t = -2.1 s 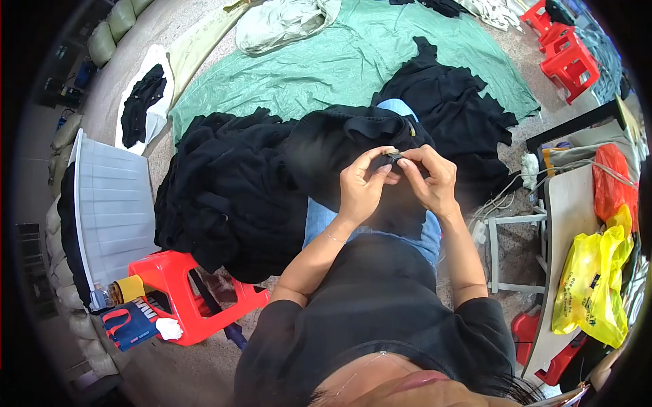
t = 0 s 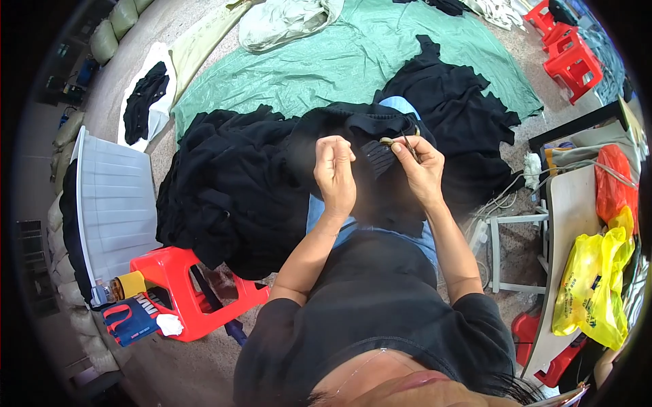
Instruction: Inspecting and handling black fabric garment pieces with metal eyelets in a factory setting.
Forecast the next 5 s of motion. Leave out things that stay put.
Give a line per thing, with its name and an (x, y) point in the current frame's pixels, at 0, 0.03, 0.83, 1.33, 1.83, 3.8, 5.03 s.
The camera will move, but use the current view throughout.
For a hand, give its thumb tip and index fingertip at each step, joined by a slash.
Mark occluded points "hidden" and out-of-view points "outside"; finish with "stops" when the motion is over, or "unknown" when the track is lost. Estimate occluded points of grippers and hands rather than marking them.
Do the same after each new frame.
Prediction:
black knit garment with metal buttons: (359, 158) (359, 158) (353, 152) (376, 163) (365, 168) (549, 93) (458, 110)
small black thread snips: (411, 149) (411, 149) (414, 146) (505, 205) (423, 116) (639, 220) (438, 137)
left hand: (350, 147)/(352, 154) (351, 146)/(351, 154) (389, 164)/(388, 145) (401, 231)/(417, 192) (308, 136)/(308, 132) outside (251, 216)/(232, 213)
right hand: (394, 147)/(393, 144) (394, 147)/(393, 144) (398, 150)/(396, 148) (497, 219)/(482, 212) (404, 111)/(417, 111) (631, 192)/(633, 181) (421, 133)/(416, 133)

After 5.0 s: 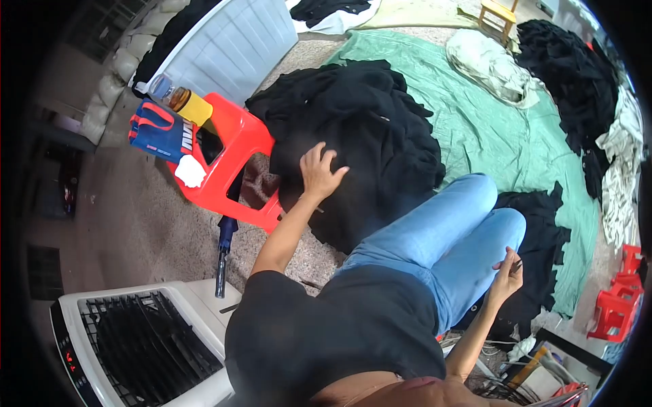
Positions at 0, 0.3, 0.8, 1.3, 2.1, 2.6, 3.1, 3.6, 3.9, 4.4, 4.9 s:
black knit garment with metal buttons: (351, 153) (348, 151) (347, 151) (586, 177) (528, 304) (584, 331) (447, 207) (444, 208) (450, 207) (456, 228) (467, 222)
small black thread snips: (515, 268) (492, 260) (472, 268) (589, 307) outside hidden (521, 358) (480, 267) (488, 256) (494, 265) (490, 245)
left hand: (344, 170)/(334, 151) (327, 131)/(313, 126) (336, 140)/(326, 139) unknown
right hand: (511, 253)/(507, 249) (488, 246)/(483, 242) (470, 247)/(464, 244) (579, 286)/(618, 253) (556, 358)/(568, 369) unknown

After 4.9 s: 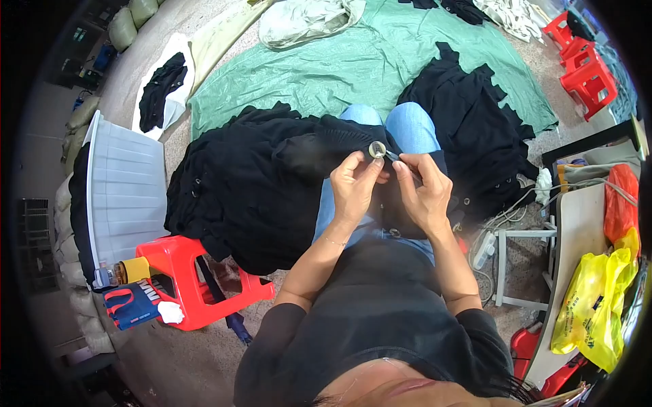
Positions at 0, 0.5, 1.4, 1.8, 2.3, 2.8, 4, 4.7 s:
black knit garment with metal buttons: (362, 163) (361, 165) (356, 169) (358, 163) (362, 204) (386, 191) (377, 190) (384, 190)
small black thread snips: (397, 160) (395, 163) (390, 165) (390, 159) (428, 182) (416, 201) (424, 161) (425, 164)
left hand: (381, 160)/(381, 162) (381, 163)/(380, 165) (377, 166)/(378, 168) (376, 162)/(374, 163) (267, 174)/(277, 142) (378, 139)/(399, 125) (383, 158)/(391, 151) (399, 160)/(405, 151)
right hand: (399, 164)/(406, 160) (393, 166)/(400, 161) (392, 168)/(399, 161) (391, 162)/(396, 156) (405, 170)/(409, 161) (400, 194)/(403, 191) (409, 153)/(403, 161) (414, 155)/(410, 164)

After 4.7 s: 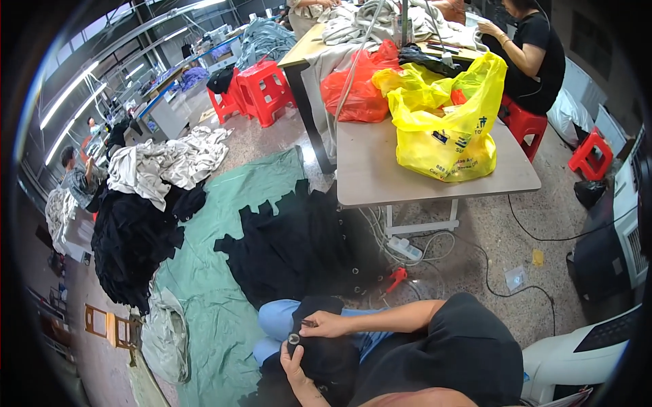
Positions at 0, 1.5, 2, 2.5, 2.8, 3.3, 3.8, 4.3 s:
small black thread snips: (309, 324) (308, 326) (308, 325) (309, 327) (309, 321) (309, 309) (306, 325) (304, 325)
left hand: (302, 345)/(296, 337) (305, 349)/(299, 343) (305, 349)/(299, 343) (305, 350)/(297, 343) (309, 349)/(289, 338) (307, 339)/(292, 332) (308, 352)/(296, 353) (306, 352)/(294, 348)
right hand: (299, 333)/(308, 335) (300, 337)/(306, 338) (299, 337)/(307, 337) (299, 338)/(307, 338) (299, 333)/(304, 336) (300, 324)/(305, 327) (300, 340)/(302, 341) (299, 341)/(295, 340)

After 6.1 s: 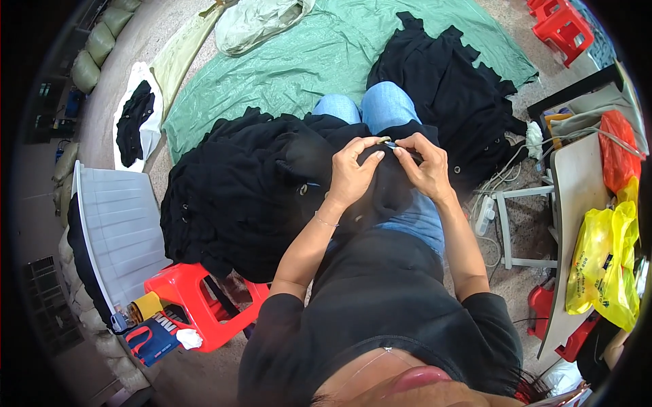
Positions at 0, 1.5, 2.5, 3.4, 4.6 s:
black knit garment with metal buttons: (367, 173) (369, 167) (396, 143) (395, 142) (366, 164)
small black thread snips: (399, 148) (409, 139) (394, 165) (395, 165) hidden
left hand: (380, 153)/(381, 140) (383, 149)/(383, 137) (395, 100)/(392, 90) (391, 99)/(388, 88) (353, 135)/(355, 120)
right hand: (398, 150)/(402, 145) (411, 140)/(407, 138) (391, 163)/(397, 160) (391, 162)/(397, 160) (427, 154)/(425, 154)

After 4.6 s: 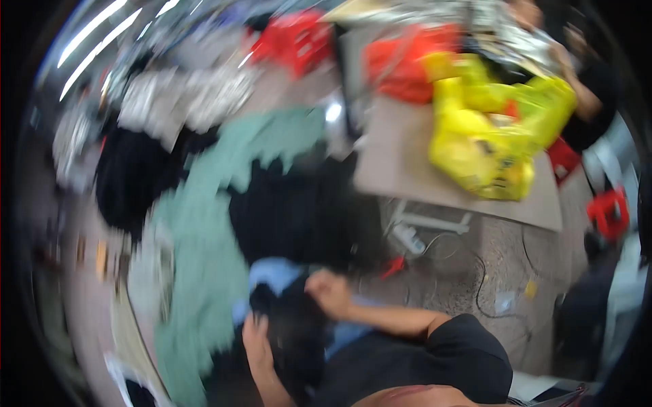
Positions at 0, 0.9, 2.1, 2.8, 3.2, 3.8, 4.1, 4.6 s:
small black thread snips: hidden (289, 312) (293, 297) (285, 320) stops
left hand: (268, 321)/(260, 309) (275, 325)/(270, 321) (279, 322)/(274, 317) (280, 327)/(276, 319) stops
right hand: (309, 288)/(310, 288) (280, 318)/(270, 314) (290, 287)/(286, 287) (290, 320)/(285, 315) stops

